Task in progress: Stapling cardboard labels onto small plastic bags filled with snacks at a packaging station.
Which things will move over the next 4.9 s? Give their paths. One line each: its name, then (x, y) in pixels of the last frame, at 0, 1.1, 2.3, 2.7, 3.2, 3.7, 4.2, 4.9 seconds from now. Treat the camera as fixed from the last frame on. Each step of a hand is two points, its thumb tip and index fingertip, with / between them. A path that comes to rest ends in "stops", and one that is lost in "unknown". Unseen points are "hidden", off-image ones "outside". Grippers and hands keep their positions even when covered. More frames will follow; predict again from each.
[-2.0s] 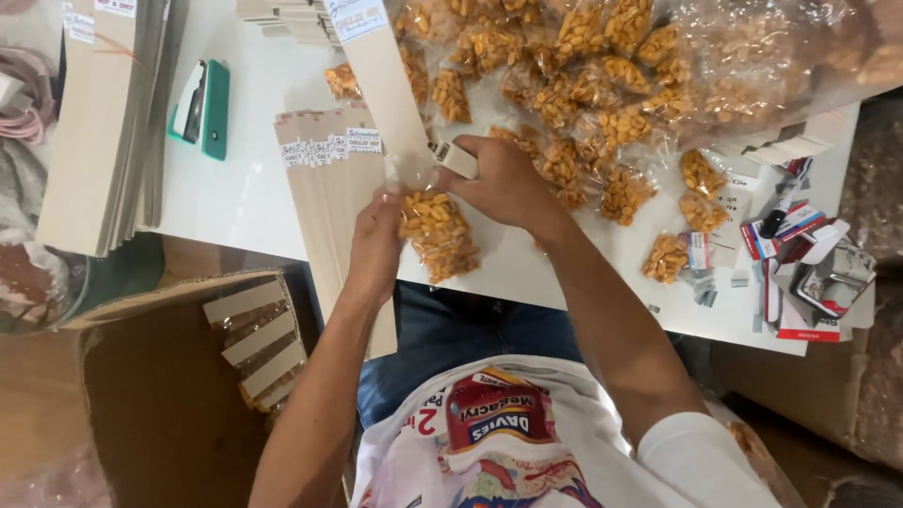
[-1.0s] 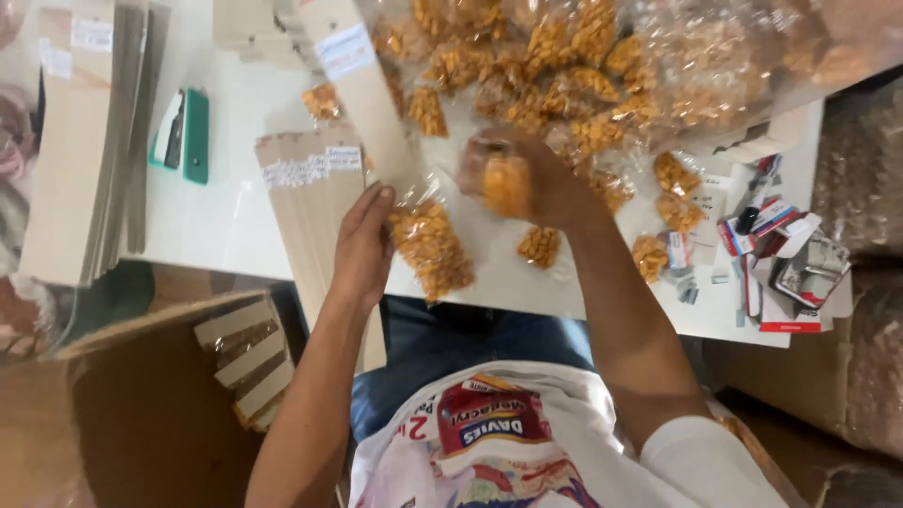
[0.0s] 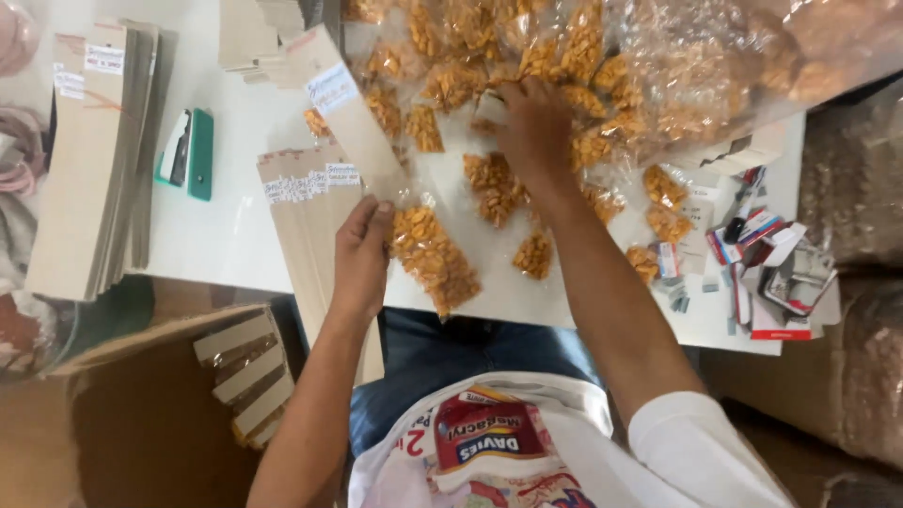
beige stapler: (491, 110) (455, 121) (421, 260) (457, 115) (461, 131) (465, 144) (469, 94) (544, 24)
labeled cardboard strip for snack bags: (384, 172) (412, 174) (409, 186) (419, 196) (424, 189) (442, 199) (444, 207) (422, 201)
left hand: (387, 207)/(392, 206) (405, 192)/(418, 214) (391, 175)/(404, 206) (403, 196)/(418, 215) (407, 178)/(407, 212) (405, 170)/(425, 174) (418, 185)/(423, 219) (384, 169)/(377, 157)
right hand: (473, 125)/(498, 91) (416, 140)/(439, 141) (402, 224)/(412, 222) (445, 87)/(413, 125) (558, 137)/(548, 148) (456, 165)/(458, 134) (456, 72)/(432, 108) (522, 32)/(527, 26)

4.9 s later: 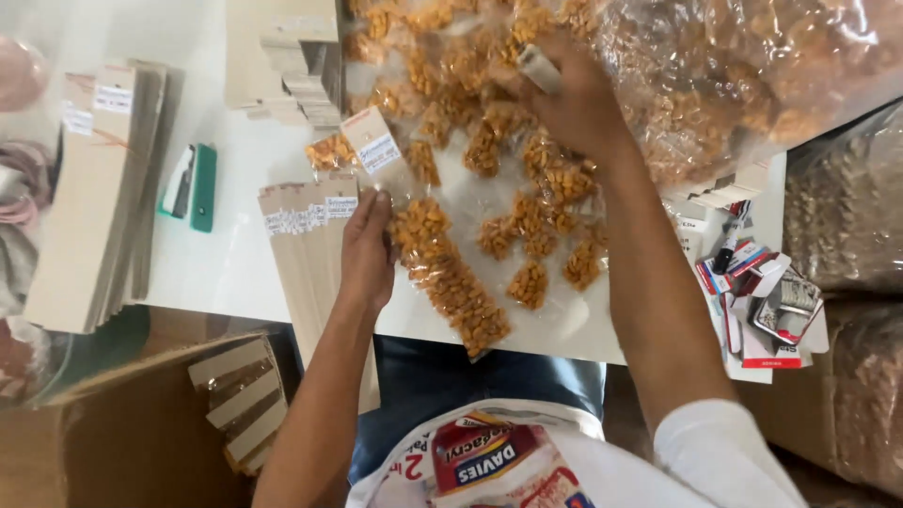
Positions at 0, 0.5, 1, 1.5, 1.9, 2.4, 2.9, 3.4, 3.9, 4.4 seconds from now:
beige stapler: (539, 68) (442, 137) (460, 132) (508, 354) (472, 341) (450, 316) (493, 307) (486, 305) (514, 254) (583, 45)
labeled cardboard strip for snack bags: (420, 230) (434, 237) (448, 246) (413, 238) (407, 236) (408, 241) outside (263, 441) hidden hidden
left hand: (384, 201)/(377, 186) (400, 194)/(421, 210) (420, 211)/(433, 224) (373, 183)/(387, 198) (370, 185)/(385, 188) (367, 191)/(382, 190) outside (253, 474)/(259, 456) (274, 427)/(275, 407) (377, 369)/(336, 346)
right hand: (518, 75)/(522, 68) (411, 162)/(434, 145) (444, 104)/(429, 138) (495, 336)/(488, 322) (465, 322)/(471, 313) (450, 318)/(451, 296) (477, 299)/(484, 291) (472, 289)/(474, 288) (494, 259)/(500, 243) (562, 46)/(581, 29)

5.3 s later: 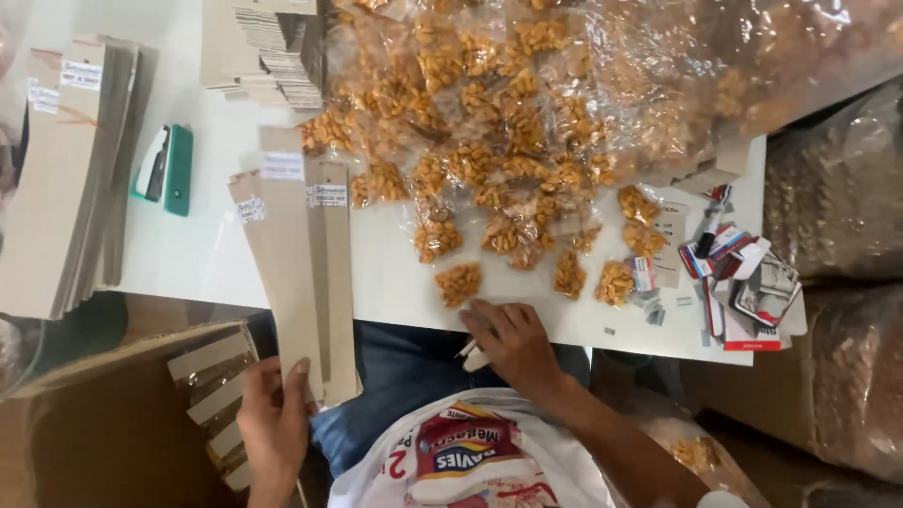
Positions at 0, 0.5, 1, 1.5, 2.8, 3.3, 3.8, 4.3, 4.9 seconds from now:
beige stapler: (476, 354) (472, 306) (453, 208) (438, 195) (443, 181) (372, 188) (349, 183) (388, 195) (344, 150)
labeled cardboard strip for snack bags: (295, 268) (304, 130) (355, 123) (343, 120) (223, 131) (298, 140) (280, 142) (258, 134) (276, 132)
small snack bag: (459, 284) (431, 364) (394, 279) (390, 263) (342, 262) hidden hidden hidden hidden
small snack bag: hidden hidden hidden hidden (390, 182) (365, 270) (351, 278) (335, 270) hidden
small snack bag: hidden hidden hidden hidden hidden hidden hidden (387, 262) (347, 251)
left hand: (302, 367)/(291, 368) (357, 270)/(363, 274) (383, 244)/(390, 236) (376, 228)/(383, 216) (310, 249)/(319, 242) (337, 237)/(354, 260) (326, 265)/(348, 267) (302, 245)/(311, 232) (311, 228)/(336, 243)
right hand: (490, 324)/(463, 314) (446, 334)/(439, 313) (416, 227)/(421, 187) (399, 211)/(400, 177) (415, 203)/(422, 191) (345, 210)/(363, 191) (318, 189)/(309, 182) (337, 229)/(345, 218) (291, 165)/(323, 176)

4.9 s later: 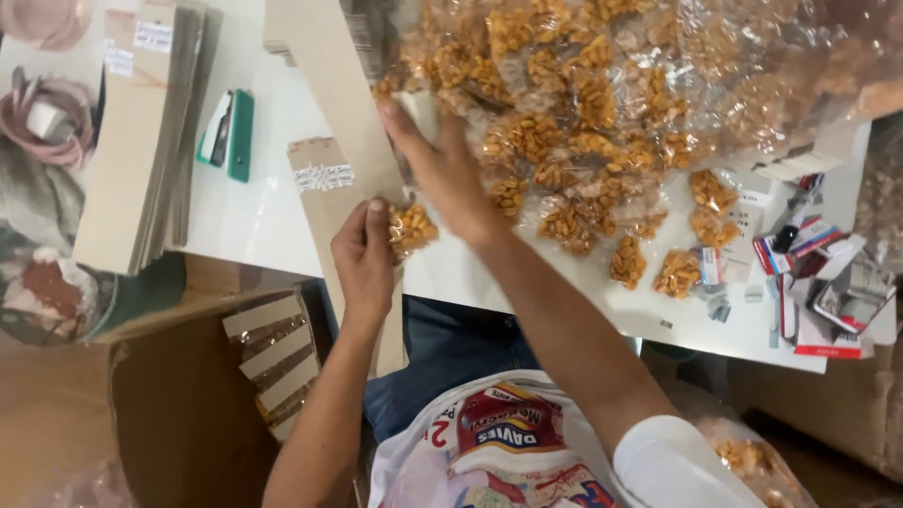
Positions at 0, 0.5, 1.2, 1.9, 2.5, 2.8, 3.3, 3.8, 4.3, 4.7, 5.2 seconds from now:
beige stapler: (418, 120) (475, 121) (424, 141) (483, 114) (423, 136) (404, 119) (461, 131) (419, 119) (463, 160) (443, 155) (436, 107)
labeled cardboard strip for snack bags: (346, 99) (341, 99) (364, 115) (355, 122) (369, 132) (360, 134) (339, 146) (367, 143) (365, 156) (387, 157) (397, 159)
small snack bag: hidden hidden hidden hidden hidden hidden (393, 189) (413, 219) (415, 220) hidden hidden
small snack bag: hidden hidden hidden hidden hidden hidden hidden hidden hidden (408, 212) (429, 217)
left hand: (377, 201)/(399, 217) (396, 204)/(380, 195) (395, 191)/(417, 200) (387, 190)/(379, 184) (392, 190)/(414, 197) (395, 218)/(403, 240) (361, 200)/(364, 189) (387, 198)/(412, 210) (389, 202)/(382, 195) (361, 175)/(400, 182) (399, 200)/(421, 222)
right hand: (365, 135)/(393, 147) (487, 135)/(491, 104) (393, 159)/(407, 153) (439, 126)/(454, 125) (392, 155)/(411, 141) (386, 107)/(397, 159) (412, 160)/(417, 155) (375, 114)/(382, 116) (481, 144)/(482, 132) (423, 171)/(435, 156) (423, 83)/(407, 119)

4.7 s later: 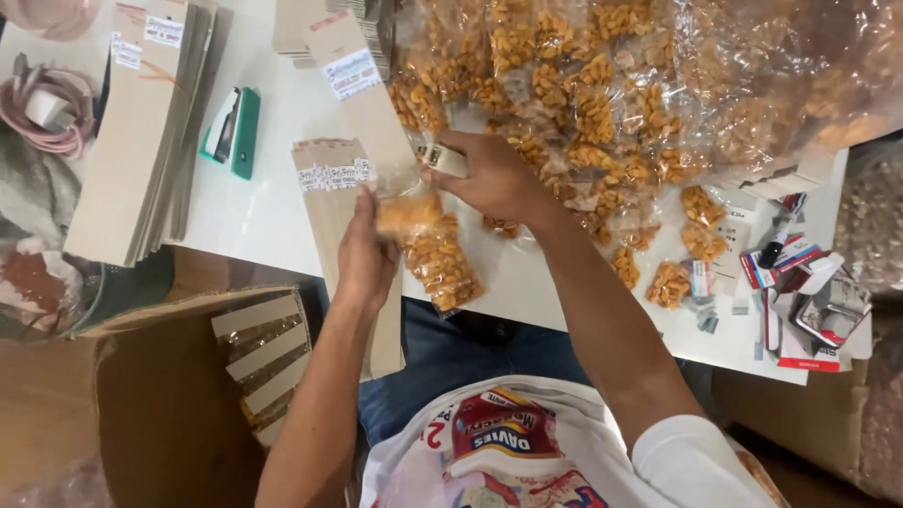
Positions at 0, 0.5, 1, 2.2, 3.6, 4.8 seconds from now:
beige stapler: (444, 159) (443, 111) (556, 119) (459, 129) (483, 126) (508, 122)
labeled cardboard strip for snack bags: (391, 158) (400, 161) (406, 166) (448, 193) (448, 183) (443, 193)
small snack bag: (409, 213) (431, 218) (432, 211) hidden hidden hidden
left hand: (366, 175)/(402, 184) (402, 200)/(422, 224) (401, 198)/(408, 192) (437, 201)/(446, 189) (396, 143)/(423, 146) (416, 166)/(415, 142)
right hand: (425, 173)/(437, 160) (433, 86)/(413, 121) (531, 140)/(557, 135) (476, 65)/(453, 55) (463, 154)/(472, 140) (474, 144)/(481, 147)

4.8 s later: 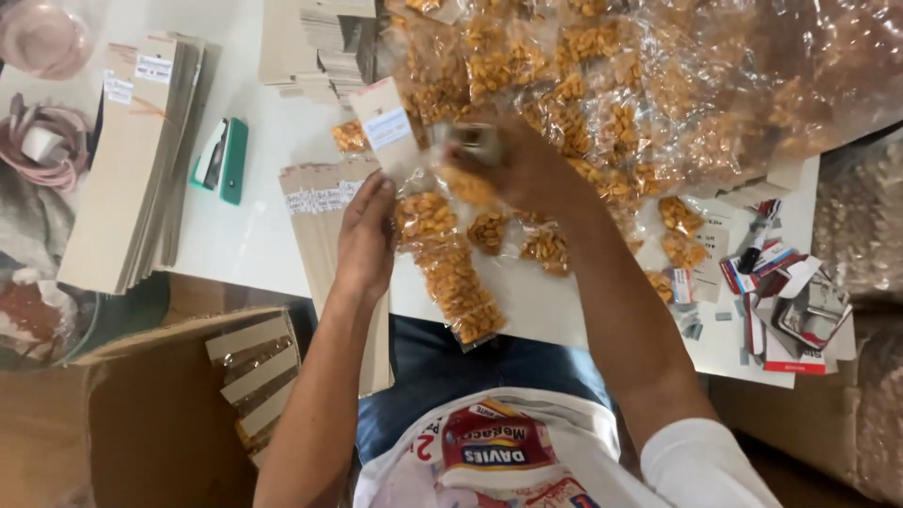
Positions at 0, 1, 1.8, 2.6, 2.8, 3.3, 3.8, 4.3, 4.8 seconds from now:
beige stapler: (478, 144) (505, 135) (467, 320) (483, 252) (482, 255) (473, 261) (495, 234) (595, 85) (465, 195)
labeled cardboard strip for snack bags: (423, 212) (416, 221) (396, 215) (322, 210) (74, 363) (283, 442) hidden hidden hidden
small snack bag: (467, 183) (406, 192) (380, 192) (322, 214) (27, 375) hidden hidden hidden hidden
left hand: (394, 187)/(394, 164) (374, 177)/(385, 201) (359, 175)/(368, 179) (276, 202)/(296, 202) outside (262, 485)/(262, 466) (310, 411)/(302, 392) (401, 345)/(362, 311) (388, 348)/(349, 318)
right hand: (447, 165)/(454, 168) (466, 141)/(467, 143) (465, 322)/(459, 293) (465, 247)/(468, 240) (483, 250)/(469, 240) (455, 244)/(468, 242) (486, 227)/(489, 217) (589, 101)/(604, 58) (475, 195)/(464, 202)

